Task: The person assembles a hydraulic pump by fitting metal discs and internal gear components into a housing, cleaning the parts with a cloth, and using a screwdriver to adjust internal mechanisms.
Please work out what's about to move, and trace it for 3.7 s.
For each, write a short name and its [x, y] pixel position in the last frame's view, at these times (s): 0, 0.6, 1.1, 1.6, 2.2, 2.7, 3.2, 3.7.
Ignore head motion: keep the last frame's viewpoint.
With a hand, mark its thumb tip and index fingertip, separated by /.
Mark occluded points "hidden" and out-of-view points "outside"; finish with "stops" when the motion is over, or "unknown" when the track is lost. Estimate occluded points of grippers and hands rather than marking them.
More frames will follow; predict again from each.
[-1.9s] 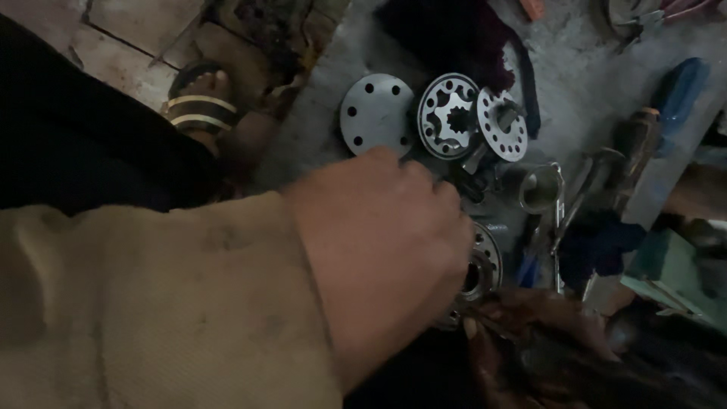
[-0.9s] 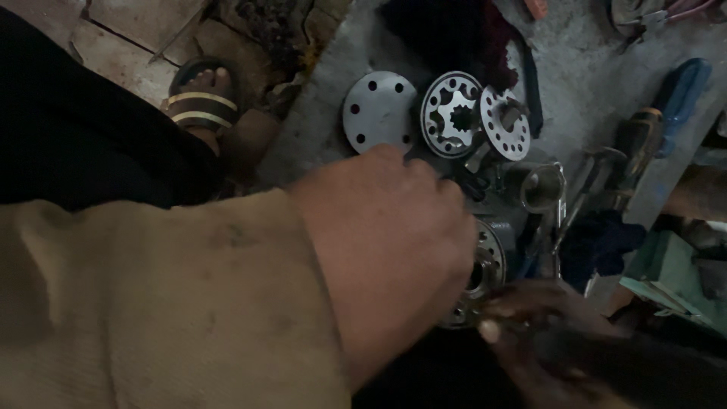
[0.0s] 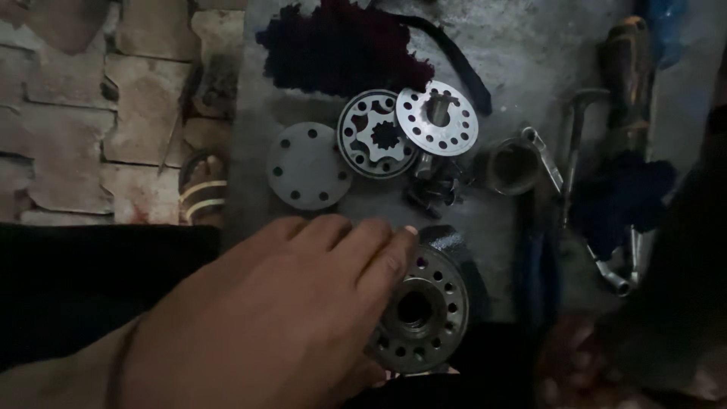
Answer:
black cylindrical pump housing: [423, 304] [421, 308] [423, 312] [417, 316] stops
dark-handled screwdriver: [579, 355] [506, 380] [477, 377] [480, 377] [481, 370] [465, 389] [468, 388] [588, 388]
left hand: [375, 385]/[399, 240] [361, 367]/[395, 243] [356, 350]/[385, 252] [367, 331]/[389, 254] [362, 334]/[385, 256] [359, 337]/[385, 258] [354, 343]/[383, 261] [359, 337]/[387, 260]
right hand: [586, 316]/[597, 310] [478, 380]/[481, 356] [436, 380]/[437, 362] [446, 366]/[465, 346] [462, 372]/[464, 350] [454, 395]/[454, 364] [439, 387]/[450, 367] [538, 353]/[549, 324]

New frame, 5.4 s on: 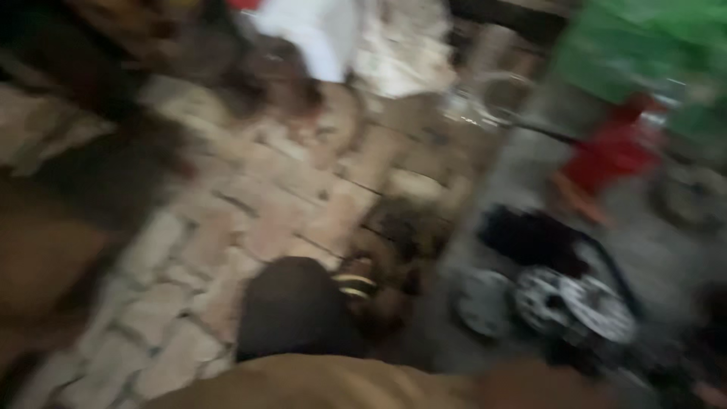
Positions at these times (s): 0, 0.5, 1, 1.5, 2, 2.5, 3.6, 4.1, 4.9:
left hand: outside outside outside outside outside outside outside/[506, 408] outside [502, 388]/[536, 404]
right hand: [634, 353]/[670, 338] outside outside outside/[574, 404] outside outside outside outside outside

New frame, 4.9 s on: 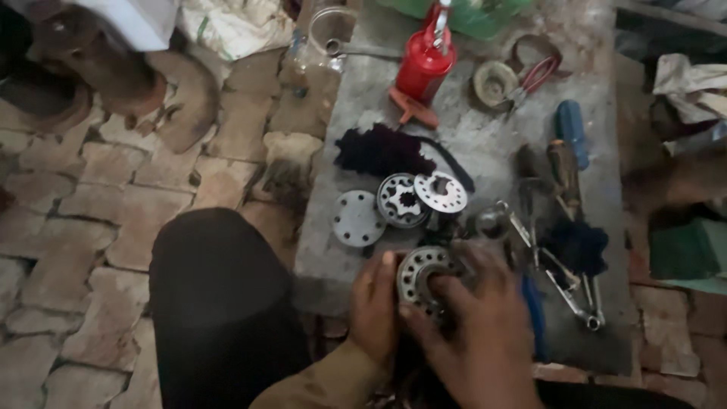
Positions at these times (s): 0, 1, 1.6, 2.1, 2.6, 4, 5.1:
black cylindrical pump housing: [427, 284] [426, 280] [411, 308] [429, 312] [434, 324] [453, 316] [448, 321]
left hand: [386, 255]/[416, 259] [387, 253]/[410, 254] [403, 258]/[403, 260] [418, 264]/[415, 270] [420, 278]/[416, 277] [420, 290]/[426, 280] [419, 287]/[421, 279]
right hand: [410, 314]/[434, 284] [415, 289]/[433, 278] [396, 322]/[418, 318] [426, 332]/[438, 324] [440, 336]/[454, 342] [447, 339]/[460, 337] [414, 343]/[466, 331]

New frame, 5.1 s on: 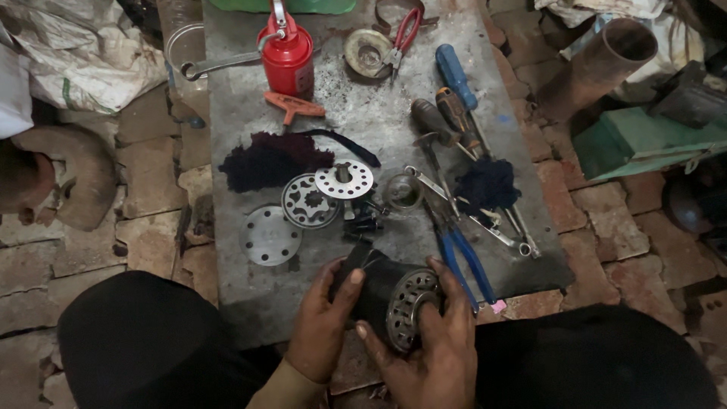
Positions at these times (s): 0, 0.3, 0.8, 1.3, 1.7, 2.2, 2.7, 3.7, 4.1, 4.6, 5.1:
black cylindrical pump housing: [392, 295] [392, 296] [391, 295] [391, 294] [391, 295] [390, 299] [384, 294] [392, 294] [381, 295] [364, 290] [394, 292]
left hand: [356, 273]/[361, 263] [355, 271]/[364, 260] [354, 272]/[359, 261] [352, 270]/[360, 260] [351, 271]/[357, 262] [356, 271]/[357, 261] [353, 269]/[354, 258] [351, 266]/[352, 257] stops
right hand: [362, 331]/[407, 299] [363, 331]/[405, 296] [372, 339]/[402, 302] [370, 339]/[403, 301] [414, 299]/[430, 286] [435, 220]/[409, 235] [414, 239]/[401, 240] [461, 233]/[423, 233] [430, 225]/[397, 237] [394, 245]/[382, 250] [488, 235]/[457, 224]

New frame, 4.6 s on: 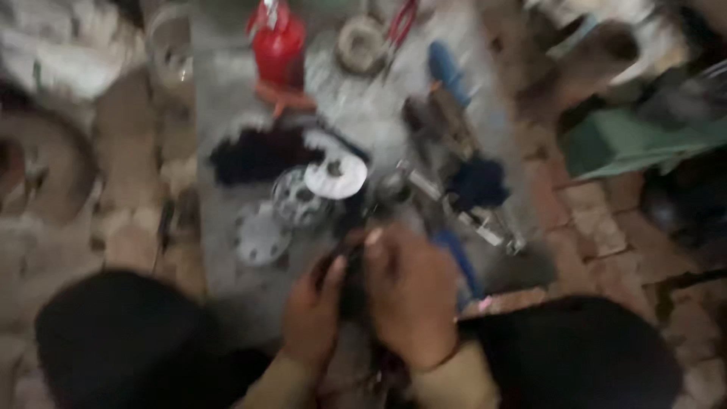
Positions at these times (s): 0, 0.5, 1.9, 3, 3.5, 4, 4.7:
black cylindrical pump housing: [358, 290] [388, 292] [388, 290] [372, 280] [371, 276] [367, 288] [366, 291]
left hand: [342, 261]/[343, 256] [345, 264]/[344, 255] [349, 262]/[346, 249] [346, 258]/[340, 248] [345, 253]/[336, 243] [340, 260]/[333, 249] [340, 261]/[335, 250]
right hand: [391, 247]/[378, 251] [490, 242]/[459, 229] [476, 214]/[468, 211] [391, 288]/[407, 271] [392, 291]/[406, 268] [384, 290]/[401, 281] [379, 304]/[398, 277]

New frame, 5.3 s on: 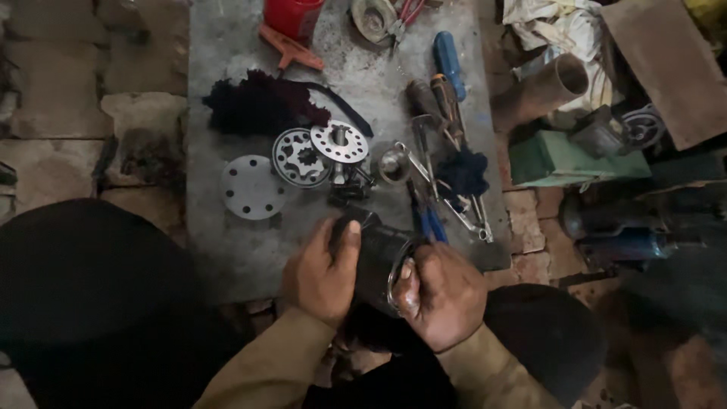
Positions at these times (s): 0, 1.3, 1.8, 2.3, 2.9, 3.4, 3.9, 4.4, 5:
black cylindrical pump housing: [381, 261] [399, 254] [396, 258] [388, 265] [394, 262] [396, 256] [389, 253] [397, 249] [396, 250]
dark blue cloth: [465, 174] [465, 174] [465, 174] [465, 174] [470, 169] [546, 237] [435, 277] [435, 271] [423, 272]
left hand: [357, 225]/[345, 218] [364, 218]/[355, 213] [367, 218]/[356, 215] [367, 221]/[354, 215] [363, 222]/[352, 216] [365, 219]/[353, 211] [366, 220]/[348, 210] [429, 290]/[387, 213] [416, 272]/[385, 213]
right hand: [404, 265]/[412, 254] [519, 178]/[461, 158] [466, 190]/[409, 188] [422, 207]/[396, 200] [458, 173]/[481, 155] [602, 234]/[578, 214] [472, 277]/[466, 252] [496, 227]/[498, 196] [478, 188]/[472, 158]

